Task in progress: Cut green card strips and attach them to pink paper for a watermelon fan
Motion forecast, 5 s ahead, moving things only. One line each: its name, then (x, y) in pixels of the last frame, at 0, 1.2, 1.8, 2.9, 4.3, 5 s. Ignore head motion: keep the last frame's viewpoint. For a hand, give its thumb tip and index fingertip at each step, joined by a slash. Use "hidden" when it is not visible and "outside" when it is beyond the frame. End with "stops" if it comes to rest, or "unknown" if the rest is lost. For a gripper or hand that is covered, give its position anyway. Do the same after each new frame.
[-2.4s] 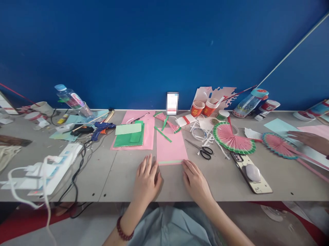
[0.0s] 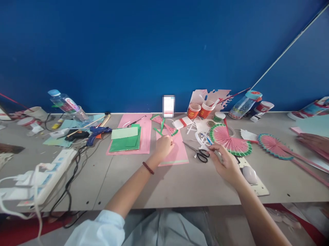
pink paper sheet with pale green edge strip: (174, 149) (174, 149) (174, 149) (174, 149) (174, 149) (172, 157)
white double-sided tape roll: (204, 140) (219, 139) (208, 147) hidden hidden hidden
left hand: (172, 143)/(172, 147) (214, 143)/(215, 146) (186, 150)/(189, 146) (161, 163)/(160, 166) (167, 180)/(167, 167) (162, 176)/(162, 168)
right hand: (211, 152)/(209, 150) (223, 152)/(224, 150) (210, 163)/(207, 160) (178, 167)/(175, 164) (174, 166)/(172, 168) (194, 161)/(188, 160)

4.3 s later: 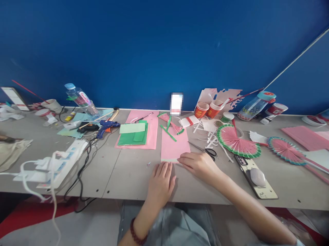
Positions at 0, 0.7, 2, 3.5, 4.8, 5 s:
pink paper sheet with pale green edge strip: (175, 144) (179, 152) (182, 145) stops
white double-sided tape roll: hidden hidden hidden (177, 182) (184, 166) (184, 167)
left hand: (173, 176)/(173, 163) (167, 172)/(167, 163) (161, 154)/(162, 150) (160, 151)/(160, 146) (161, 164)/(163, 157) (161, 164)/(163, 157)
right hand: (181, 162)/(179, 164) (202, 158)/(195, 157) (176, 163)/(174, 164) (167, 160)/(168, 163) (162, 154)/(165, 158) (162, 154)/(165, 158)

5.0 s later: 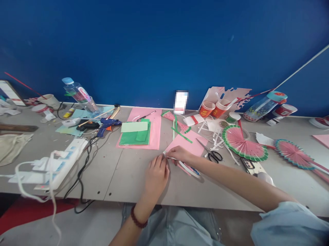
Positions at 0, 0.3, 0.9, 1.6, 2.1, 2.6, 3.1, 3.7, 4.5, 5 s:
white double-sided tape roll: (189, 169) (189, 169) (189, 169) (189, 169) (189, 168) (190, 168) (185, 173) (188, 178) stops
right hand: (166, 155)/(169, 159) (166, 155)/(170, 159) (167, 155)/(170, 158) (167, 155)/(170, 158) (167, 155)/(170, 158) (169, 156)/(173, 161) (171, 158)/(178, 163) (175, 162)/(177, 168) stops

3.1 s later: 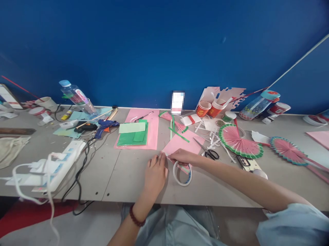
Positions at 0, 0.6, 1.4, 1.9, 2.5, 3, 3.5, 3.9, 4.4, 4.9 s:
white double-sided tape roll: (182, 172) (185, 177) (186, 176) (186, 175) (188, 175) (188, 175) (188, 176) (189, 176) (194, 180) (193, 178)
left hand: (163, 166)/(166, 154) (163, 167)/(166, 154) (163, 166)/(165, 154) (166, 166)/(167, 155) (167, 166)/(167, 156) (165, 164)/(169, 155) (166, 169)/(171, 157) (168, 170)/(171, 158) (172, 175)/(173, 160) (173, 176)/(174, 161)
right hand: (168, 157)/(175, 163) (172, 161)/(175, 167) (174, 163)/(174, 169) (174, 163)/(174, 169) (173, 163)/(176, 170) (173, 163)/(176, 170) (172, 162)/(176, 170) (175, 165)/(177, 170) (181, 168)/(187, 174) (181, 166)/(187, 173)

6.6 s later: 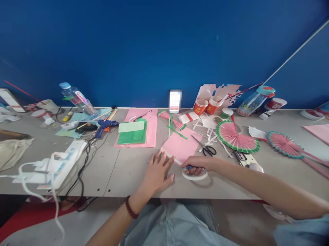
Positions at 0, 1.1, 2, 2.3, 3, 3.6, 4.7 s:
white double-sided tape roll: (195, 173) (193, 172) (198, 169) (197, 168) (194, 168) (195, 167) (179, 168)
left hand: (173, 175)/(175, 157) (174, 176)/(176, 158) (179, 180)/(181, 163) (182, 182)/(182, 164) (183, 187)/(184, 167) (184, 190)/(186, 169) (181, 185)/(187, 169)
right hand: (182, 168)/(187, 172) (182, 168)/(187, 171) (186, 168)/(194, 179) (182, 167)/(196, 181) (182, 165)/(191, 182) (184, 162)/(192, 182) unknown

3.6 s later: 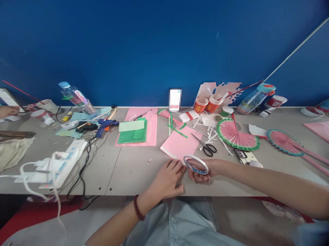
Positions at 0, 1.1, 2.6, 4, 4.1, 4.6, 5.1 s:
white double-sided tape roll: (196, 165) (180, 166) (169, 162) stops
black-handled scissors: (205, 146) (205, 146) (201, 158) (195, 163) stops
left hand: (185, 188)/(187, 168) (182, 183)/(187, 167) (168, 178)/(178, 172) stops

